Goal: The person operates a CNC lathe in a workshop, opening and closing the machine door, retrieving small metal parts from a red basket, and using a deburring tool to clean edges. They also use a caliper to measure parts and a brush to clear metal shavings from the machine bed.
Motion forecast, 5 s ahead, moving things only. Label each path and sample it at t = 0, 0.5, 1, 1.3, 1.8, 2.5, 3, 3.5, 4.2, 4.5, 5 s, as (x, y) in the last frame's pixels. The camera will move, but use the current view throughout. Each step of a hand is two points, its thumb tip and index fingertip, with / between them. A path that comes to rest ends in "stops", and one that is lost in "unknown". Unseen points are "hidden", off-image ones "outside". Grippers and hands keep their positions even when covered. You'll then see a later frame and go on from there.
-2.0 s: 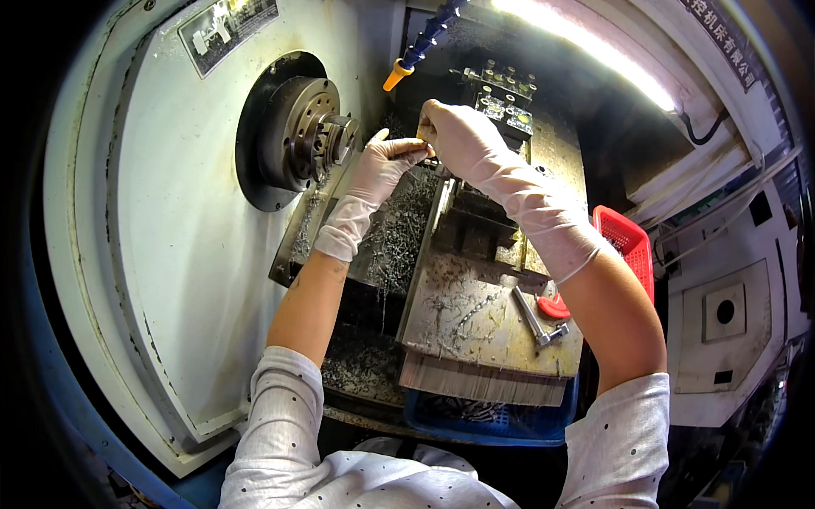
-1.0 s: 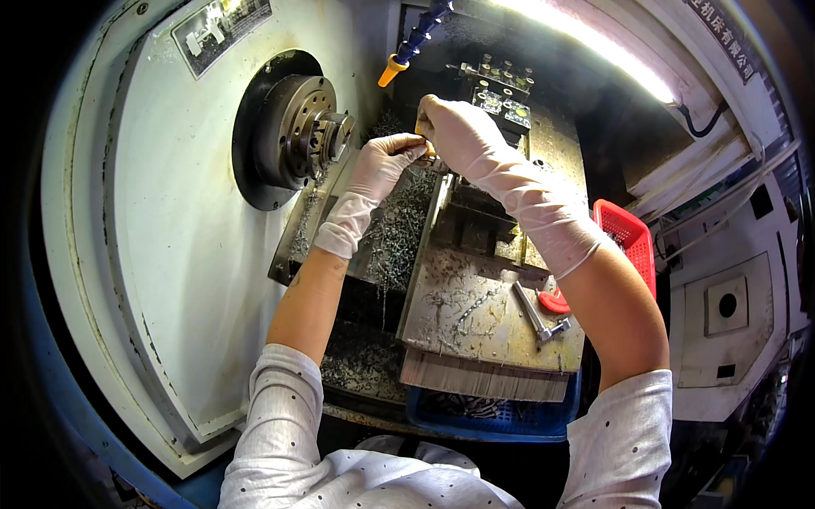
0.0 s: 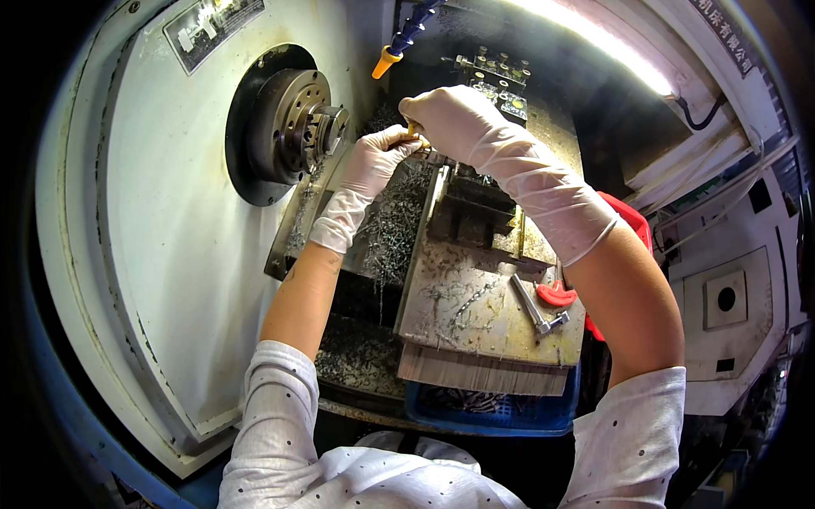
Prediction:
small yellow-handled key tool: (411, 127) (420, 125) (428, 122) (432, 121) hidden hidden hidden hidden hidden hidden hidden
left hand: (419, 146)/(419, 138) (413, 150)/(412, 139) (381, 142)/(387, 131) (422, 138)/(425, 125) (414, 145)/(410, 126) (412, 144)/(411, 120) (413, 142)/(413, 125) (410, 144)/(408, 125) (389, 138)/(386, 116) (414, 146)/(411, 123) (417, 142)/(410, 118)
right hand: (420, 127)/(419, 120) (426, 135)/(426, 135) (416, 125)/(425, 125) (435, 121)/(452, 129) (417, 131)/(418, 133) (423, 133)/(426, 128) (421, 131)/(430, 137) (417, 127)/(424, 125) (428, 132)/(433, 132) (430, 133)/(434, 132) (423, 132)/(426, 125)

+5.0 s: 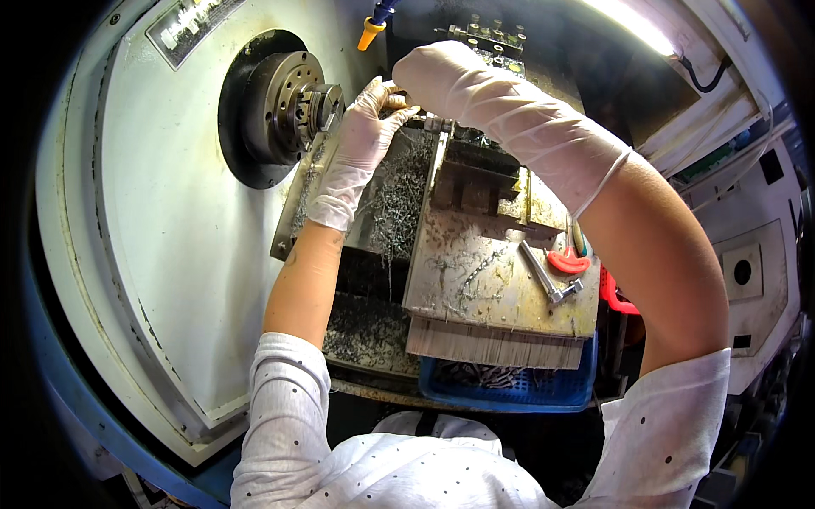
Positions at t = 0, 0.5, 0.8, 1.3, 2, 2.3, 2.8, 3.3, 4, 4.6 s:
left hand: (414, 111)/(405, 88) (414, 110)/(406, 88) (415, 111)/(406, 90) (418, 111)/(404, 96) (413, 113)/(399, 91) (419, 110)/(405, 90) (417, 109)/(405, 85) (413, 119)/(396, 100) (411, 126)/(416, 114) (411, 124)/(417, 110)
right hand: (419, 100)/(422, 93) (431, 95)/(434, 96) (449, 76)/(452, 82) (422, 100)/(426, 97) (411, 97)/(413, 94) (409, 95)/(423, 90) (410, 98)/(418, 90) (421, 95)/(424, 94) (422, 103)/(416, 95) (418, 98)/(419, 88)

